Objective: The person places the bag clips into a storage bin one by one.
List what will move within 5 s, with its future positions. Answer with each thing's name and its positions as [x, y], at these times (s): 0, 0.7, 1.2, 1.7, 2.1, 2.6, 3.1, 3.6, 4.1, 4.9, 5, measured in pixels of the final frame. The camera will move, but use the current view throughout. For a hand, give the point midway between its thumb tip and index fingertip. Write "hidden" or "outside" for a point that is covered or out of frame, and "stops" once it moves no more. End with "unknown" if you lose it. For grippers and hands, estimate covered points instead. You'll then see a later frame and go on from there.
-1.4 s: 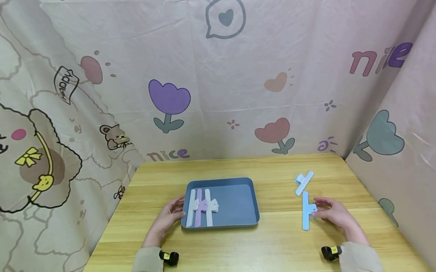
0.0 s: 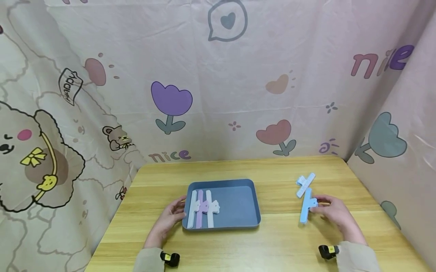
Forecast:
blue bag clip: [307, 205] [297, 197] [284, 187] [266, 178] [252, 176] [239, 182] [230, 193] [225, 202] [221, 205] stops
right hand: [310, 205] [296, 195] [285, 185] [267, 176] [254, 174] [241, 183] [230, 193] [225, 202] [220, 203] [222, 200] [223, 198]

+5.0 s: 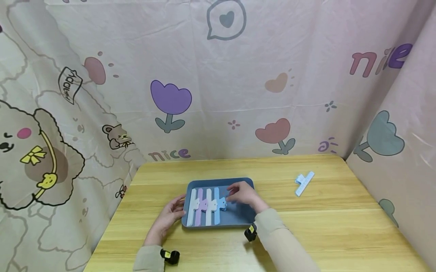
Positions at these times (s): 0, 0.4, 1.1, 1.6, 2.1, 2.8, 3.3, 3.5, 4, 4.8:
pale blue bag clip: [304, 182] [304, 182] [304, 182] [304, 182] [304, 182] [297, 185] [287, 191] [283, 190] [280, 189] [286, 188]
right hand: [222, 197] [234, 188] [270, 183] [290, 183] [301, 178] [293, 178] [281, 183] [277, 184] [273, 187] [283, 195]

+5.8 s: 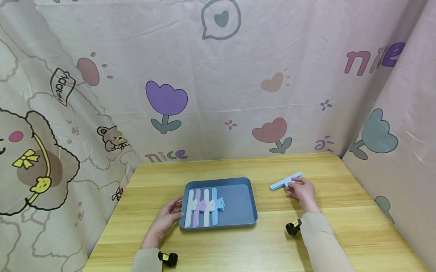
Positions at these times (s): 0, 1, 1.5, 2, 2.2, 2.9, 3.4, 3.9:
pale blue bag clip: [286, 181] [259, 172] [239, 180] [229, 188] [229, 191] [228, 196] [227, 198] [224, 201]
right hand: [287, 182] [262, 172] [241, 178] [231, 188] [230, 190] [229, 195] [228, 198] [224, 199]

